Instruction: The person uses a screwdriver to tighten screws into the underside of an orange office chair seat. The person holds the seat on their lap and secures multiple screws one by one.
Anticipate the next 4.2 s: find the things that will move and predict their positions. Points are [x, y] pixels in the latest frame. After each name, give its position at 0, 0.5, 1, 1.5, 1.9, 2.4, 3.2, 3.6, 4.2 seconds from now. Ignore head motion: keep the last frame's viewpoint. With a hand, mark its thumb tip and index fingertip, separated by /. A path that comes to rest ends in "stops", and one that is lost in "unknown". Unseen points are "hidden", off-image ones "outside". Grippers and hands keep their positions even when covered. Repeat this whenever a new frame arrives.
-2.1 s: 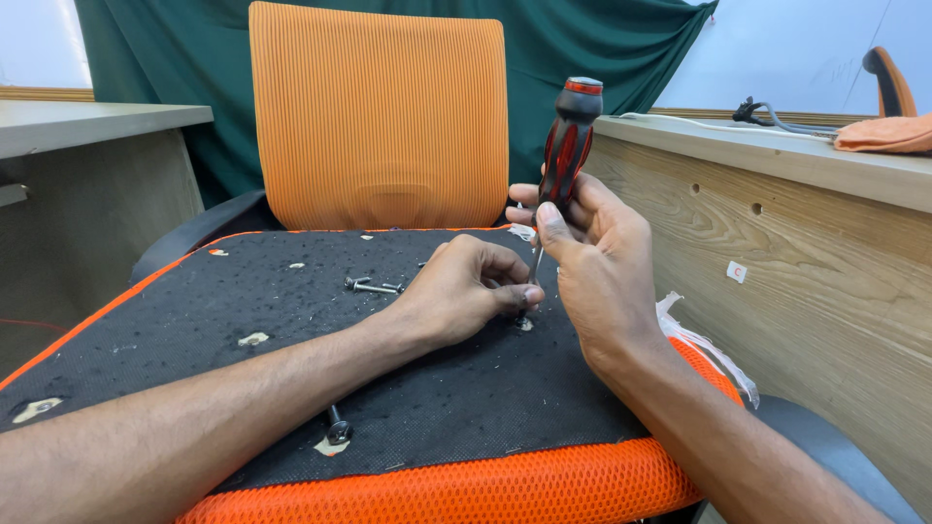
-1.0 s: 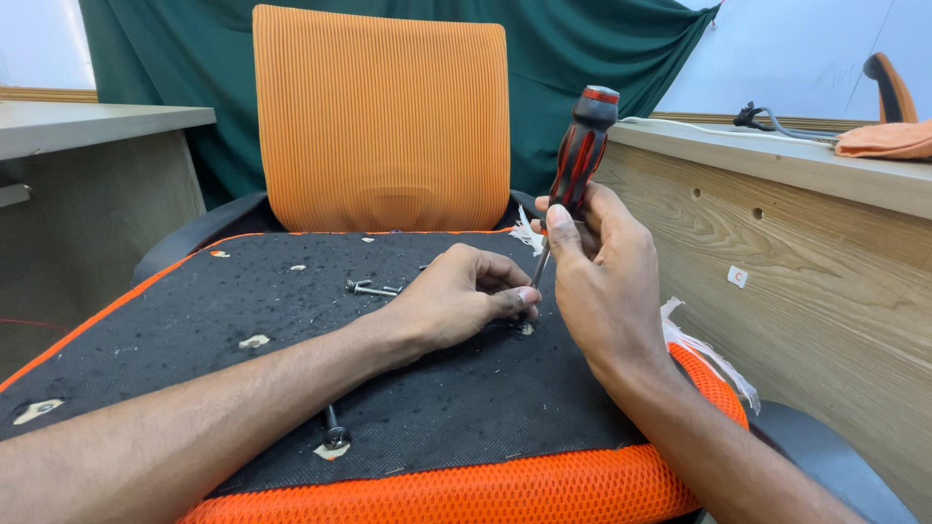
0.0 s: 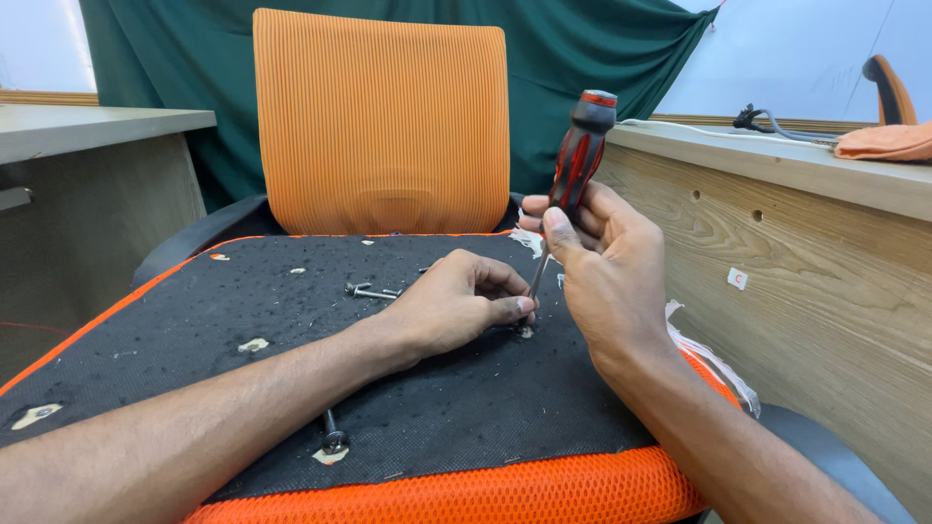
right hand: [542, 205]/[536, 186] [540, 212]/[550, 196] [531, 221]/[555, 200] [536, 214]/[550, 194] [539, 219]/[548, 192] [540, 213]/[542, 180] [549, 213]/[545, 186] [551, 210]/[553, 177] [532, 225]/[550, 215]

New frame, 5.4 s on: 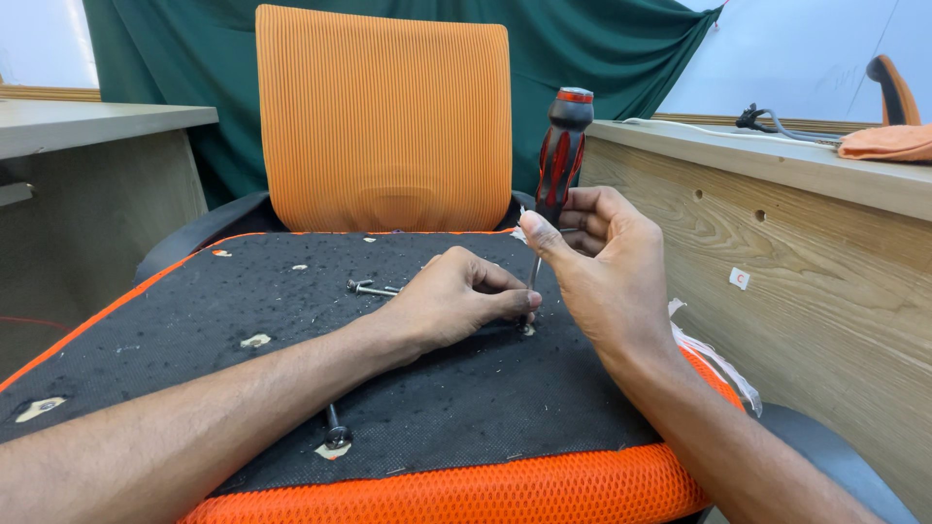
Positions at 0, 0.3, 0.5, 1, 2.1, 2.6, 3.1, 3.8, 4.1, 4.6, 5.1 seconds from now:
red and black screwdriver: [558, 173] [542, 174] [536, 173] [554, 172] [554, 171] [549, 172] [582, 179] [577, 175] [584, 178] [555, 206] [537, 214]
small dark screw: [529, 319] [528, 319] [528, 318] [527, 317] [525, 316] [525, 318] [527, 318] [529, 320] [529, 319] [478, 282] [478, 282]
left hand: [535, 303]/[531, 311] [538, 304]/[534, 316] [538, 303]/[531, 313] [537, 301]/[532, 315] [539, 301]/[533, 305] [538, 299]/[536, 314] [531, 298]/[536, 303] [536, 304]/[535, 317] [536, 303]/[533, 311] [434, 281]/[426, 261] [355, 295]/[362, 274]
right hand: [530, 220]/[547, 203] [518, 230]/[542, 205] [528, 216]/[527, 190] [539, 215]/[528, 193] [541, 207]/[528, 195] [535, 214]/[527, 203] [552, 205]/[543, 214] [538, 207]/[535, 218] [542, 207]/[539, 222] [508, 222]/[506, 223] [489, 234]/[490, 244]

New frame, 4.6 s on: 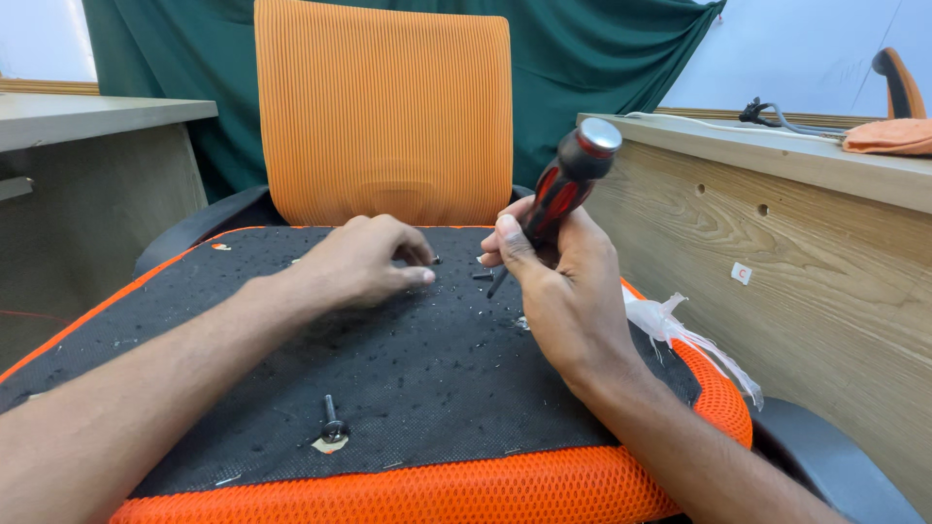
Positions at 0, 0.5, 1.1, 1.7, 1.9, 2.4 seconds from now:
red and black screwdriver: [553, 204] [535, 212] [535, 225] [549, 221] [559, 222] [594, 239]
black bolt with washer: [332, 422] [332, 422] [332, 422] [325, 430] [326, 404] [329, 332]
left hand: [431, 280]/[424, 260] [353, 293]/[359, 272] [373, 290]/[382, 271] [314, 449]/[343, 437] [321, 410]/[319, 403] [321, 339]/[323, 331]
right hand: [506, 221]/[504, 222] [486, 233]/[487, 243] [485, 242]/[484, 251] [497, 226]/[506, 226] [504, 218]/[512, 222] [528, 239]/[540, 237]

